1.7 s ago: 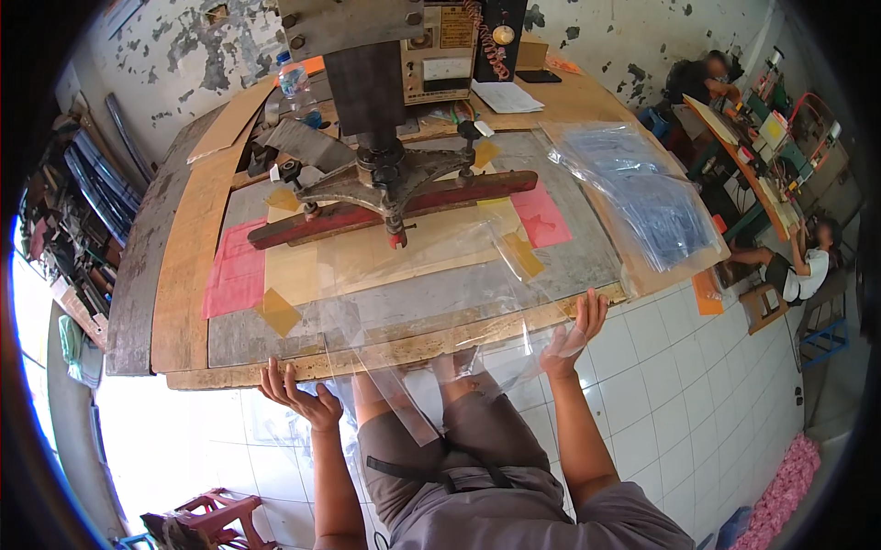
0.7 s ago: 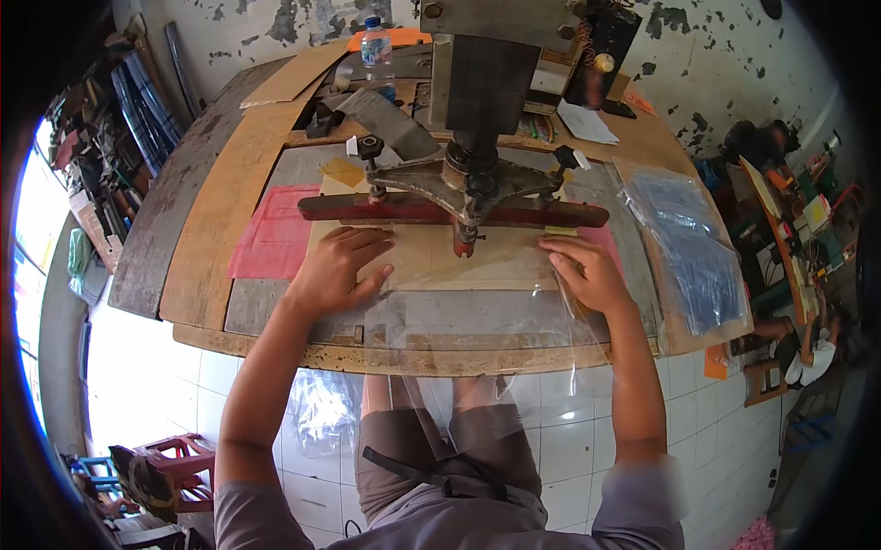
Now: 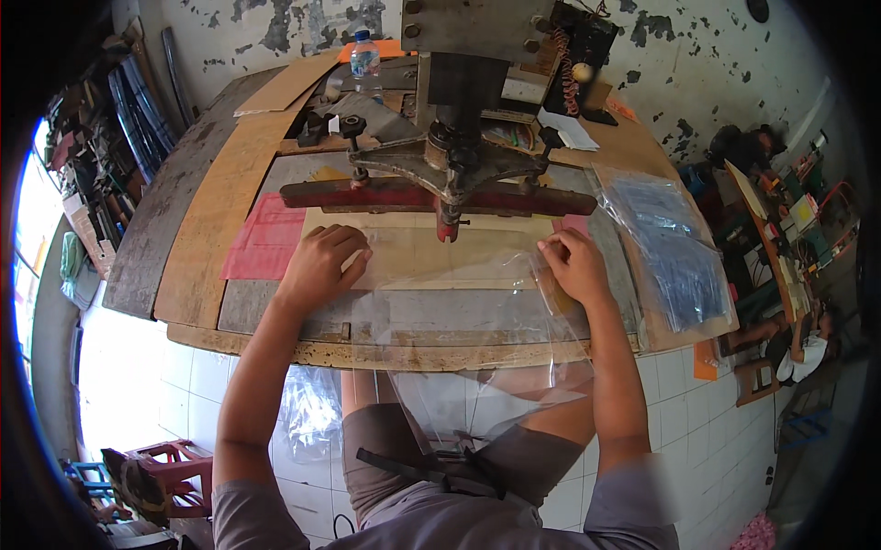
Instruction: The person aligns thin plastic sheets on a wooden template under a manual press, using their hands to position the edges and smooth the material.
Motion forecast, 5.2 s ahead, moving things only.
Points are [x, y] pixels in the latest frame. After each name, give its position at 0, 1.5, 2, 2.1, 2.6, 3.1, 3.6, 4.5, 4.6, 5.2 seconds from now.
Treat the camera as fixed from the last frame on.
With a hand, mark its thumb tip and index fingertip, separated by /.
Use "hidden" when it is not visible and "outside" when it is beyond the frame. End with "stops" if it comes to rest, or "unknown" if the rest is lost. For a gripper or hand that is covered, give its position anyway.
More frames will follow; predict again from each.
clear plastic sheet: [471, 337] [471, 369] [477, 366] [478, 361] [479, 369] [476, 370] [474, 367] stops
left hand: [366, 255]/[362, 246] [381, 305]/[368, 278] [389, 318]/[361, 267] [390, 316]/[363, 265] [386, 312]/[362, 265] [388, 319]/[363, 271] [387, 311]/[372, 276] [384, 309]/[368, 270] stops
right hand: [543, 248]/[552, 247] [581, 305]/[584, 290] [591, 300]/[591, 288] [591, 300]/[591, 287] [583, 306]/[583, 289] stops

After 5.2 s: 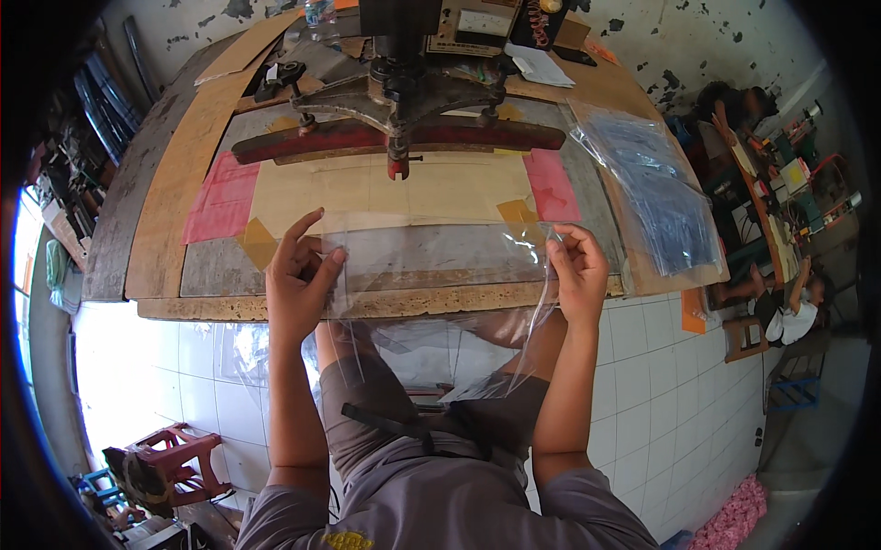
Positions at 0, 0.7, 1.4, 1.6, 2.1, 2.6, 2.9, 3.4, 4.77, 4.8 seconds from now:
clear plastic sheet: [440, 308] [458, 304] [463, 300] [461, 297] [444, 299] [421, 277] [419, 274] [419, 271] [424, 277] [423, 277]
left hand: [337, 254]/[318, 212] [361, 273]/[340, 225] [360, 265]/[346, 218] [358, 258]/[342, 214] [332, 251]/[335, 234] [310, 208]/[318, 189] [311, 210]/[320, 192] [310, 209]/[319, 192] [317, 210]/[324, 193] [318, 210]/[324, 193]
right hand: [550, 242]/[554, 227] [581, 232]/[581, 227] [588, 236]/[586, 231] [588, 237]/[588, 231] [555, 237]/[550, 228] [504, 184]/[499, 177] [507, 188]/[499, 180] [503, 187]/[495, 176] [509, 182]/[500, 169] [509, 181]/[500, 169]

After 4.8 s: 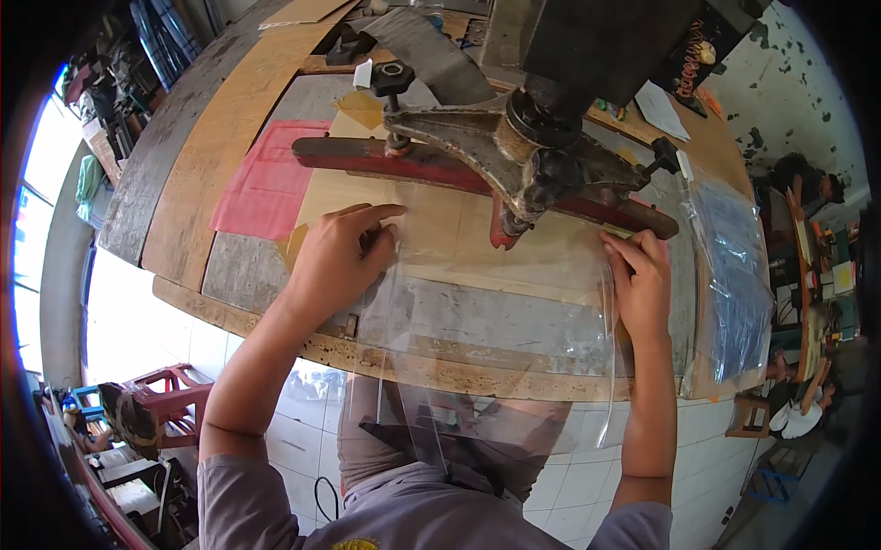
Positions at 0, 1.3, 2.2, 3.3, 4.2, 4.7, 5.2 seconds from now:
left hand: [387, 234]/[398, 211] [358, 256]/[362, 231] [243, 241]/[249, 232] [240, 245]/[248, 239] stops
right hand: [613, 249]/[607, 232] [632, 294]/[626, 279] [651, 378]/[660, 350] [611, 393]/[640, 368] stops

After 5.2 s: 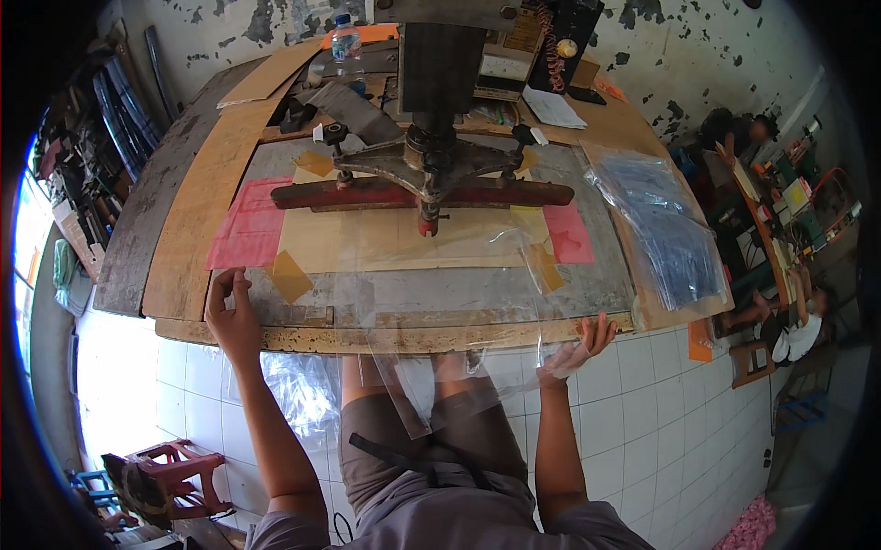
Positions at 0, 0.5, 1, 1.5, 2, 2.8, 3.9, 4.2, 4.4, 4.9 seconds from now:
clear plastic sheet: [442, 313] [442, 313] [442, 313] [445, 320] [453, 319] [457, 350] stops
left hand: [236, 276]/[241, 273] [243, 275]/[244, 272] [356, 256]/[359, 235] [358, 246]/[359, 231] [353, 245]/[358, 232] [360, 294]/[349, 259] [347, 289]/[328, 247] stops
right hand: [569, 345]/[586, 318] [571, 345]/[586, 317] [558, 235]/[550, 229] [530, 227]/[525, 217] [536, 222]/[534, 215] [572, 284]/[570, 277] [564, 293]/[565, 277] [560, 294]/[562, 276] [558, 293]/[562, 274] [560, 294]/[559, 270]

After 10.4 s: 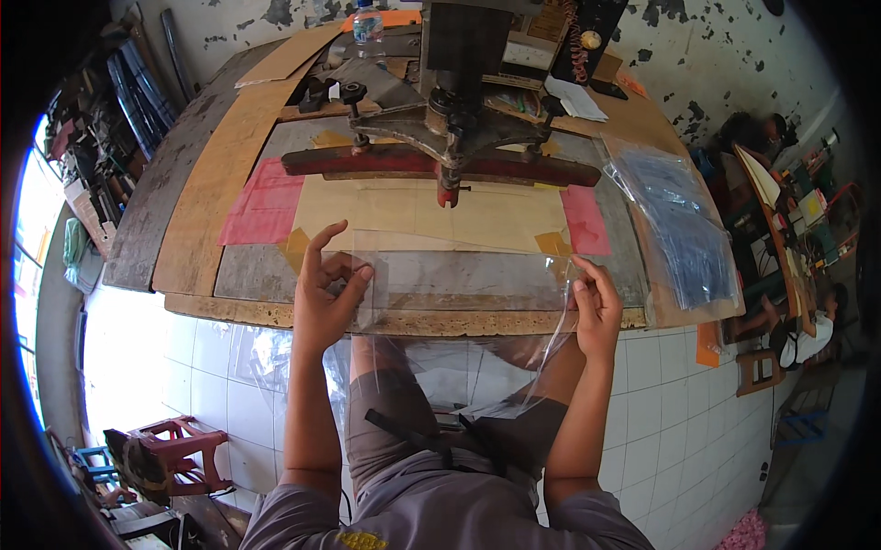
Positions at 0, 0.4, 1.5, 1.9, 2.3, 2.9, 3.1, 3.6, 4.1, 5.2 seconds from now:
left hand: [366, 273]/[341, 225] [368, 272]/[346, 234] [367, 276]/[353, 230] [368, 278]/[354, 232] [369, 280]/[363, 237] [368, 277]/[358, 234] [368, 271]/[349, 225] [368, 275]/[337, 216] [368, 273]/[335, 215] [358, 269]/[341, 220]

